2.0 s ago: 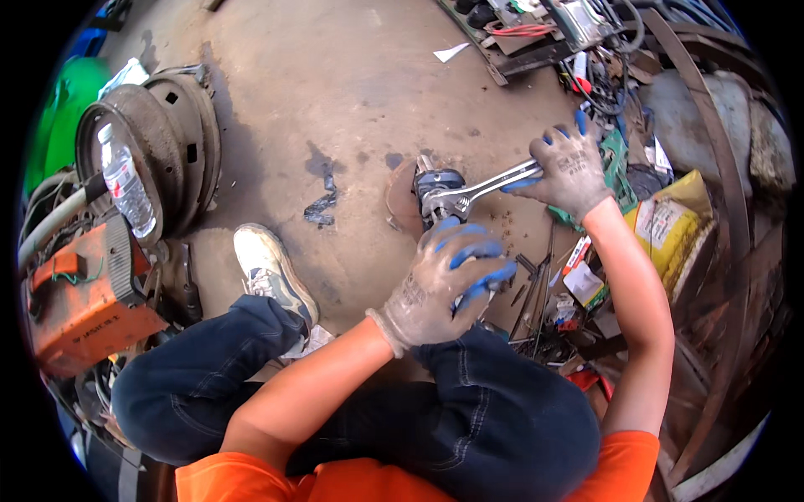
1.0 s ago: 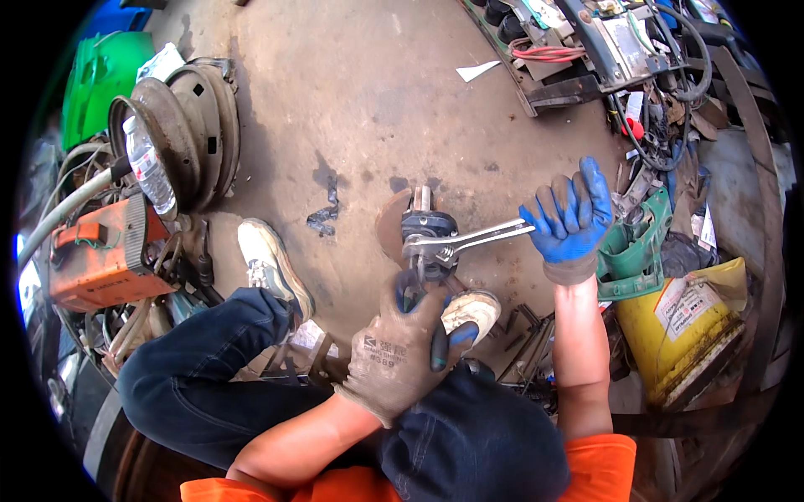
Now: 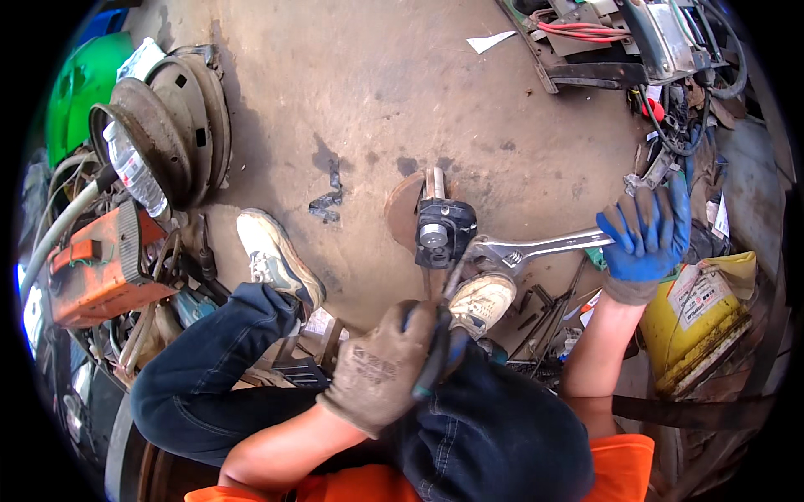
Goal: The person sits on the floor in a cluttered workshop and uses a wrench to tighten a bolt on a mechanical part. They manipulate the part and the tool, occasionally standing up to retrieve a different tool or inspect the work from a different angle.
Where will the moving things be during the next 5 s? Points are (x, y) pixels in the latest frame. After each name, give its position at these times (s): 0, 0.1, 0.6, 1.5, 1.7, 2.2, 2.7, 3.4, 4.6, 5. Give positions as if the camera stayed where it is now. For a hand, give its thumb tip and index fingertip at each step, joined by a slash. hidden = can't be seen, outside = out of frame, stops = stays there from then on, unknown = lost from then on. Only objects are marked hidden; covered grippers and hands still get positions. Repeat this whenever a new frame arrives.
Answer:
silver adjustable wrench: (553, 246) (549, 243) (551, 260) (547, 265) (546, 265) (525, 249) (508, 240) (511, 234) (504, 222) (502, 221)
pliers with black and green handles: (441, 326) (423, 319) (435, 306) (427, 296) (427, 295) (442, 301) (442, 298) (442, 294) (440, 299) (439, 300)
left hand: (456, 350)/(429, 307) (440, 342)/(414, 295) (446, 323)/(435, 272) (442, 337)/(440, 285) (435, 335)/(444, 287) (447, 328)/(449, 282) (447, 337)/(451, 280) (442, 333)/(450, 280) (448, 337)/(456, 286) (449, 339)/(455, 286)
right hand: (678, 183)/(668, 240) (686, 202)/(671, 256) (676, 240)/(654, 281) (669, 242)/(646, 286) (671, 243)/(647, 287) (665, 225)/(643, 270) (635, 196)/(617, 250) (630, 189)/(618, 244) (608, 152)/(613, 206) (605, 151)/(613, 204)

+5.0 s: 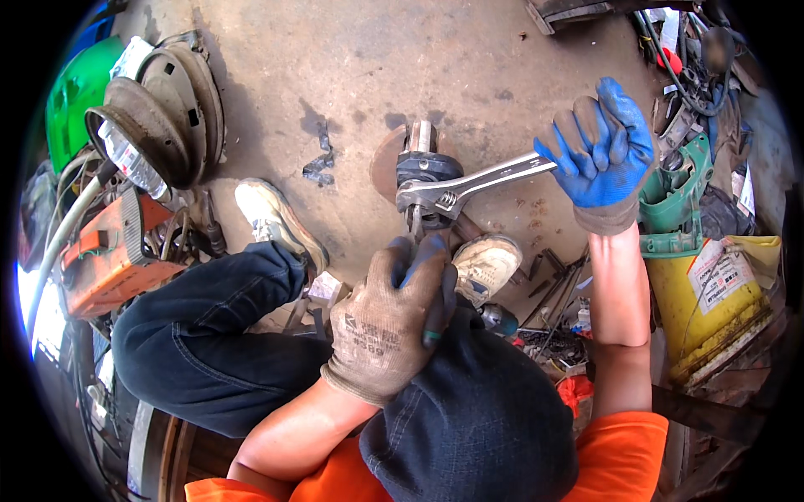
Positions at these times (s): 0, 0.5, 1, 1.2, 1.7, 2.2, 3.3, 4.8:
silver adjustable wrench: (492, 176) (489, 174) (408, 115) (364, 113) (554, 160) (548, 150) (521, 147) (460, 211)
pliers with black and green handles: (422, 264) (421, 262) (402, 270) (380, 272) (381, 255) (392, 267) (409, 257) (400, 250)
left hand: (436, 307)/(438, 248) (432, 307)/(434, 244) (428, 263)/(419, 234) (405, 248)/(418, 228) (379, 247)/(397, 224) (348, 255)/(377, 216) (386, 322)/(407, 286) (405, 313)/(424, 304)
right hand: (609, 94)/(623, 158) (605, 78)/(615, 138) outside/(342, 10) (246, 17)/(262, 47) (714, 85)/(679, 91) (609, 199)/(591, 179) (531, 181)/(539, 161) (464, 237)/(483, 210)

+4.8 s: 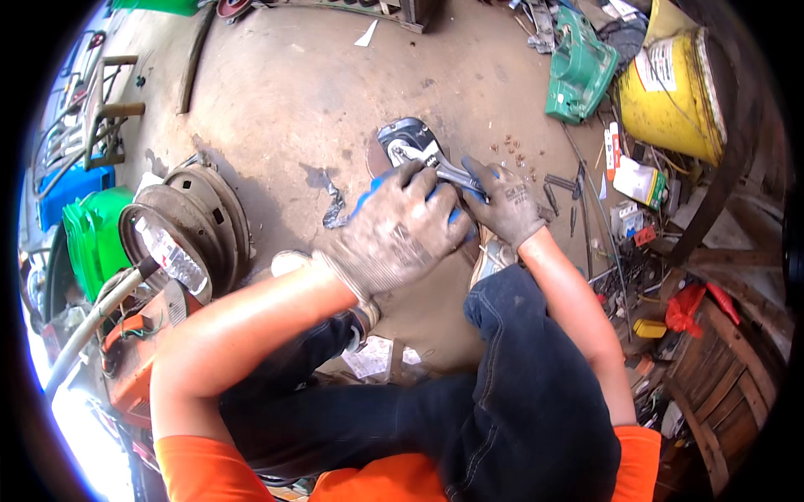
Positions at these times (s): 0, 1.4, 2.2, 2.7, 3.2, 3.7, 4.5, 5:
silver adjustable wrench: (452, 174) (461, 178) (460, 170) (448, 158) (455, 162) (442, 148) (461, 142) (443, 98)
pliers with black and green handles: (402, 169) (424, 187) (446, 166) (419, 169) (424, 176) (403, 166) (406, 166) (424, 157)
left hand: (442, 236)/(451, 212) (458, 257)/(461, 241) (480, 235)/(495, 214) (484, 223)/(487, 207) (489, 230)/(494, 212) (480, 214)/(487, 199) (493, 195)/(491, 175) (473, 179)/(469, 136)
right hand: (469, 193)/(468, 164) (479, 208)/(478, 180) (484, 202)/(486, 171) (481, 207)/(487, 182) (488, 206)/(492, 189) (481, 194)/(481, 165) (495, 140)/(507, 131) (453, 69)/(451, 65)

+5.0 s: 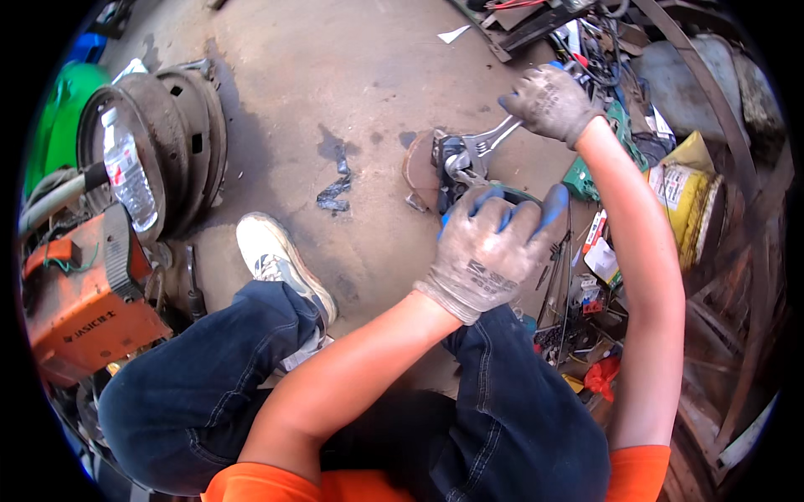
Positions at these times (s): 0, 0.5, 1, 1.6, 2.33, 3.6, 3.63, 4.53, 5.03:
silver adjustable wrench: (500, 132) (548, 178) (495, 186) (494, 185) (465, 163) (493, 170) (496, 172) (475, 108) (517, 196)
pliers with black and green handles: (502, 192) (499, 187) (496, 181) (504, 183) hidden hidden hidden (471, 209) (481, 201)
left hand: (536, 232)/(559, 199) (532, 196)/(540, 167) (511, 175)/(522, 154) (534, 181)/(528, 157) (527, 190)/(524, 164) (513, 193)/(517, 168) (514, 193)/(517, 168) (474, 217)/(500, 192) (480, 201)/(499, 184)
right hand: (525, 113)/(524, 108) (550, 205)/(552, 202) (512, 197)/(517, 205) (509, 188)/(519, 214) (469, 174)/(477, 182) (511, 185)/(508, 178) (513, 185)/(510, 179) (508, 79)/(504, 75) (537, 223)/(533, 202)

